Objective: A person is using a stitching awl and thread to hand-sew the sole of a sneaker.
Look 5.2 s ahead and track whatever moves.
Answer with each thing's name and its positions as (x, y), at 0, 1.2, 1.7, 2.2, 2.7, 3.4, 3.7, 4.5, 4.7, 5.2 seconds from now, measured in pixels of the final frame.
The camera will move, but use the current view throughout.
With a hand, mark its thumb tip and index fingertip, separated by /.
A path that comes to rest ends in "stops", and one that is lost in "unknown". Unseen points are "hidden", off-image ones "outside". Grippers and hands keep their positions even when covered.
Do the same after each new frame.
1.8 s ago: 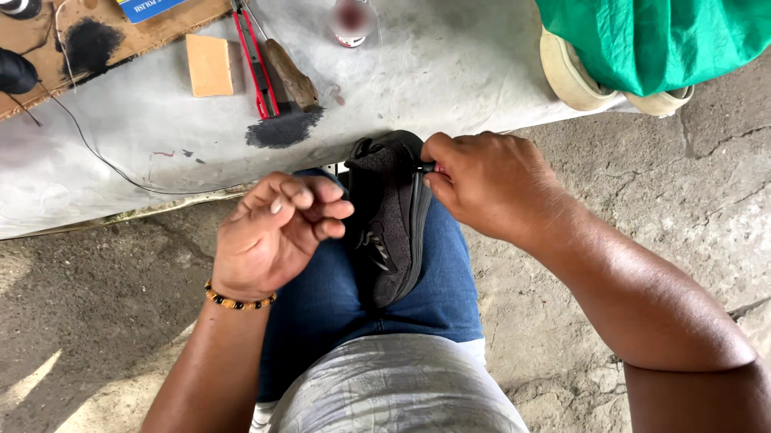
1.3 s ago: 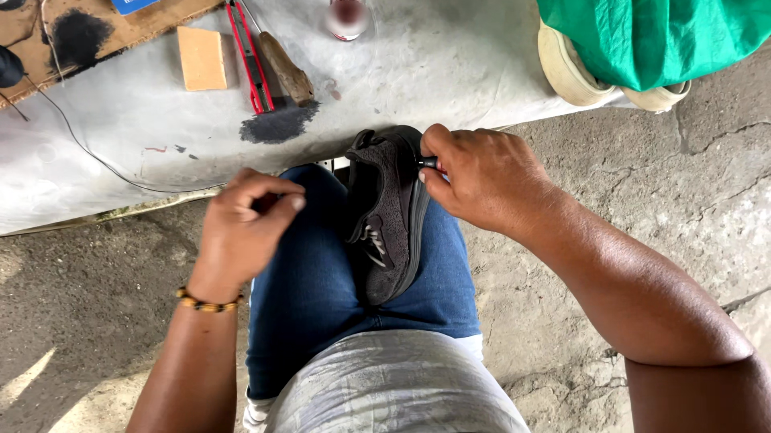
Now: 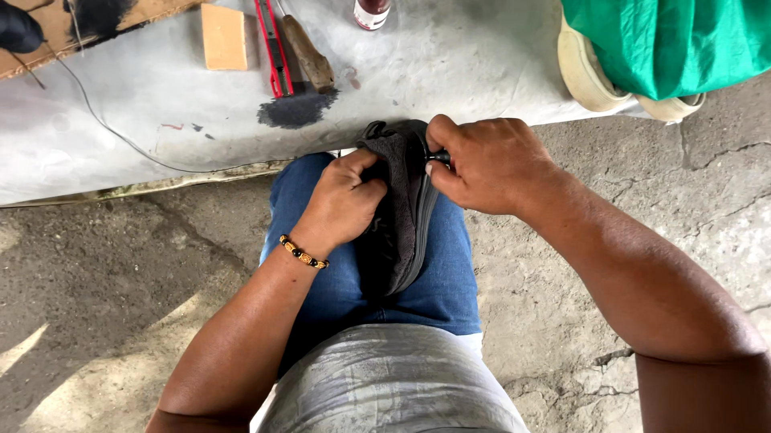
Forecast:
red-handled stitching awl: (440, 156) (509, 142) (456, 159) (455, 163) (455, 151) (464, 154) (471, 154) (558, 179) (728, 175) (627, 182)
black sewing thread: (169, 167) (183, 171) (185, 170) (180, 171) (185, 168) (186, 170) (185, 172) (173, 177) (162, 199) (174, 173)
left hand: (378, 173)/(389, 163) (375, 158)/(377, 164) (340, 170)/(322, 186) (273, 185)/(262, 200) (328, 183)/(321, 154) (339, 187)/(332, 166) (337, 187)/(332, 166) (333, 188)/(332, 169) (335, 189)/(334, 170) (361, 184)/(363, 167)
right hand: (432, 163)/(447, 150) (511, 140)/(493, 144) (422, 173)/(445, 158) (429, 174)/(446, 156) (460, 154)/(452, 143) (457, 157)/(448, 143) (469, 161)/(463, 147) (568, 177)/(540, 156) (732, 182)/(678, 153) (581, 166)/(566, 146)

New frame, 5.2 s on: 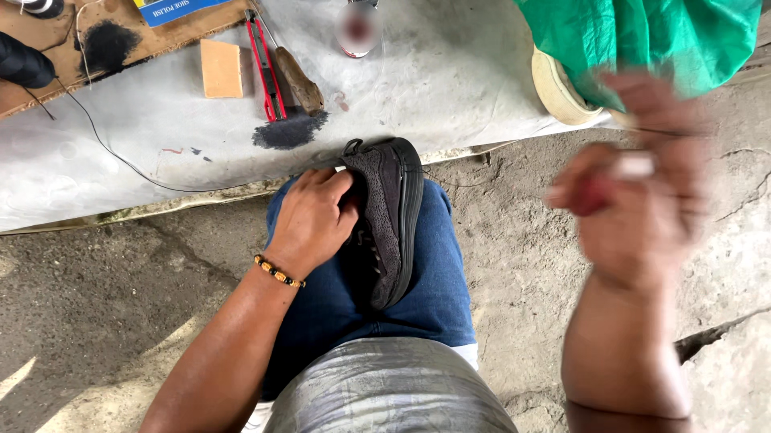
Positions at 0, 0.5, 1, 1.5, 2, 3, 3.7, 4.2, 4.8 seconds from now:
red-handled stitching awl: (599, 186) (459, 204) (469, 181) (452, 181) (447, 185) (490, 232) (446, 196) (440, 195) (420, 183)
left hand: (354, 198)/(356, 182) (319, 200)/(300, 222) (359, 194)/(369, 183) (356, 196)/(346, 188) (334, 184)/(313, 202) (326, 190)/(310, 183) (392, 200)/(378, 198) (388, 198)/(373, 202) (391, 201)/(370, 208)
right hand: (556, 173)/(542, 155) (440, 176)/(432, 191) (440, 178)/(444, 143) (409, 188)/(436, 185) (411, 188)/(435, 192) (474, 238)/(465, 219) (435, 203)/(426, 180) (439, 195)/(423, 178) (429, 187)/(431, 190)

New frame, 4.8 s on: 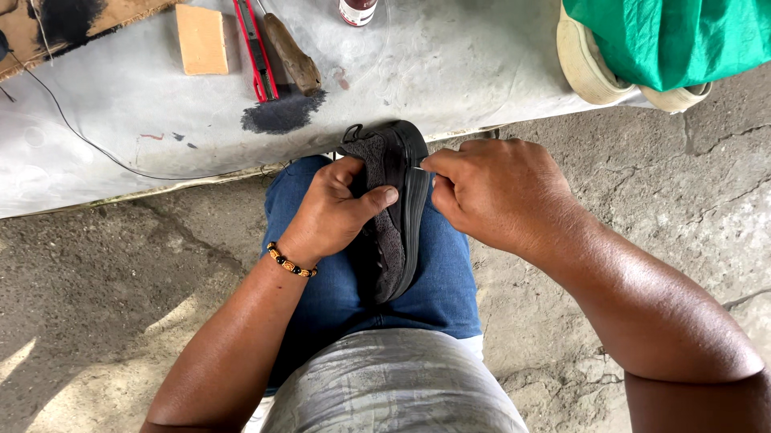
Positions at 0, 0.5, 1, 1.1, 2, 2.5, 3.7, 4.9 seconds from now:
red-handled stitching awl: (428, 172) (430, 171) (432, 170) (433, 169) (443, 166) (428, 165) (439, 164) (426, 165)
left hand: (395, 189)/(372, 196) (390, 188)/(376, 194) (392, 187)/(376, 189) (393, 181)/(379, 187) (385, 190)/(369, 194) (387, 193)/(377, 195) (341, 164)/(330, 144) (374, 179)/(380, 176)
right hand: (437, 177)/(439, 179) (435, 180)/(438, 175) (435, 172)/(426, 167) (438, 167)/(427, 166) (441, 172)/(438, 160) (429, 170)/(433, 163) (435, 174)/(438, 157) (423, 167)/(437, 160)

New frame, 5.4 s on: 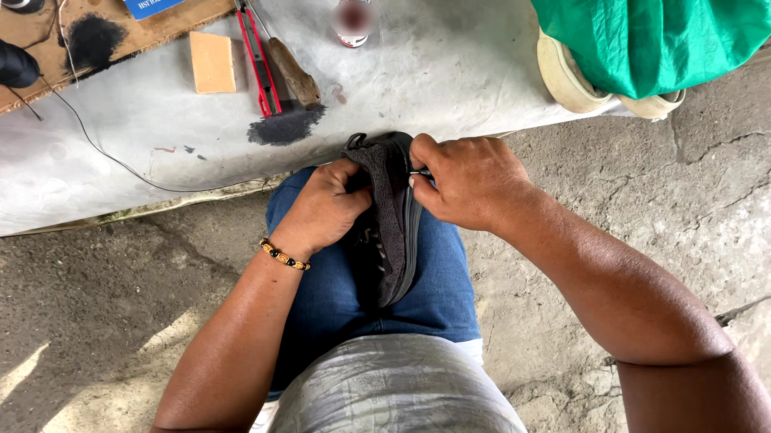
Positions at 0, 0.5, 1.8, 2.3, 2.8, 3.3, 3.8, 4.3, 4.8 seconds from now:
red-handled stitching awl: (420, 172) (423, 172) (463, 164) (444, 165) (500, 146) (448, 172) (454, 179) (460, 184) (453, 162)
left hand: (373, 188)/(379, 186) (366, 194)/(374, 185) (380, 192)/(385, 178) (379, 190)/(378, 180) (378, 186)/(378, 179) (323, 183)/(311, 197) (275, 176)/(271, 195) (284, 193)/(276, 180) (354, 190)/(352, 182)
right hand: (416, 174)/(430, 168) (418, 180)/(431, 168) (413, 179)/(472, 165) (436, 173)/(434, 171) (481, 145)/(489, 147) (410, 183)/(442, 166) (412, 183)/(446, 178) (451, 187)/(445, 177) (447, 165)/(438, 151)

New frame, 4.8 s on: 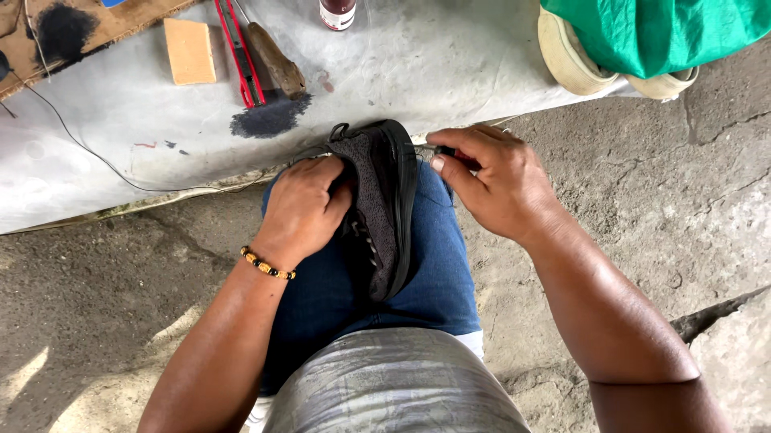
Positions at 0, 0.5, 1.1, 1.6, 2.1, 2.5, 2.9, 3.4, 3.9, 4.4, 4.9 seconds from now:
red-handled stitching awl: (447, 150) (440, 160) (474, 177) (444, 157) (437, 152) (451, 156) (479, 193) (678, 202) (468, 173) (491, 177) (473, 175)
black sewing thread: (151, 189) (151, 186) (148, 188) (151, 189) (150, 188) (151, 189) (147, 188) (85, 223) (141, 198) (150, 190) (146, 190)
left hand: (347, 180)/(345, 172) (356, 178)/(346, 183) (347, 175)/(339, 184) (354, 177)/(341, 184) (354, 179)/(341, 183) (354, 178)/(340, 184) (352, 177)/(340, 185) (349, 178)/(338, 182) (348, 169)/(346, 174) (344, 179)/(337, 179) (324, 185)/(329, 179)
right hand: (440, 154)/(431, 139) (435, 164)/(426, 150) (461, 171)/(463, 164) (446, 161)/(436, 146) (437, 157)/(424, 144) (450, 162)/(442, 148) (478, 182)/(452, 190) (731, 208)/(659, 179) (450, 170)/(435, 138) (456, 176)/(453, 181) (441, 170)/(441, 139)

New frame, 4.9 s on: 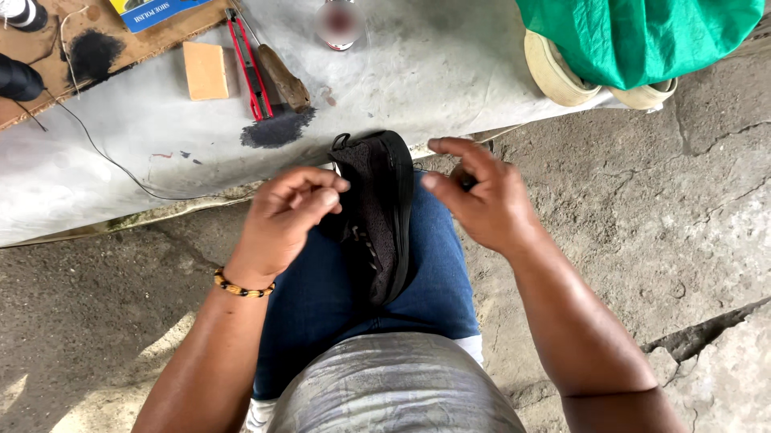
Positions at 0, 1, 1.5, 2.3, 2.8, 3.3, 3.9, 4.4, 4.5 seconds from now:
red-handled stitching awl: (466, 182) (438, 183) (437, 186) (447, 201) (433, 193) (433, 190) (406, 181) (426, 178) (426, 176)
left hand: (327, 193)/(331, 187) (341, 184)/(321, 191) (318, 174)/(300, 192) (381, 193)/(369, 182) (381, 190)/(371, 187) (384, 195)/(369, 197) (384, 197)/(366, 202) (381, 188)/(370, 190) (379, 185)/(369, 188)
right hand: (436, 177)/(436, 149) (401, 184)/(426, 185) (403, 187)/(430, 191) (455, 204)/(436, 186) (436, 200)/(434, 184) (431, 194)/(433, 184) (416, 183)/(423, 186) (431, 175)/(430, 171) (432, 177)/(426, 169)

